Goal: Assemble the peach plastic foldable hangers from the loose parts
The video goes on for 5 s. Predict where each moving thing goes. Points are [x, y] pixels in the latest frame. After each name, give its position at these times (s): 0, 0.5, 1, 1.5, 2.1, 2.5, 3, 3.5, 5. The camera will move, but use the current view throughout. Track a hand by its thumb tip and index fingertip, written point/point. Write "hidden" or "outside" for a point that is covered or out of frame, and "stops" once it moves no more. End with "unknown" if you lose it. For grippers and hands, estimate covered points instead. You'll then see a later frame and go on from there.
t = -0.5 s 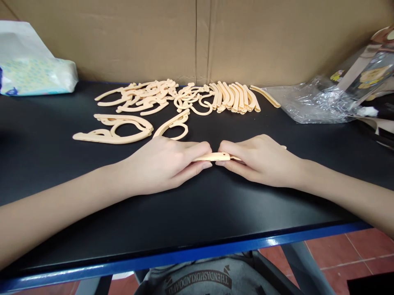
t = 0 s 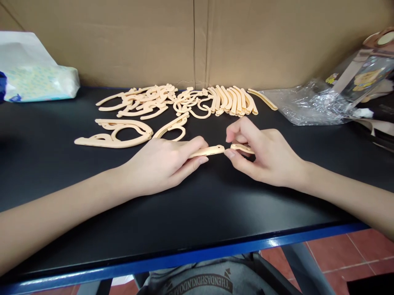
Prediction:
partly assembled peach foldable hanger: [204, 152] [201, 153] [200, 155] [200, 157] [201, 160] stops
curved peach hanger extension piece: [243, 148] [236, 155] [234, 158] [233, 161] stops
left hand: [204, 159]/[202, 156] [202, 158]/[208, 151] [201, 161]/[203, 158] [202, 162]/[203, 159] [203, 164]/[202, 162] stops
right hand: [229, 152]/[231, 147] [224, 157]/[227, 155] [222, 161]/[224, 158] [220, 165]/[222, 162] [221, 168]/[223, 166] [221, 169]/[224, 167] [221, 169]/[222, 166] [220, 166]/[224, 165] [223, 164]/[223, 164]

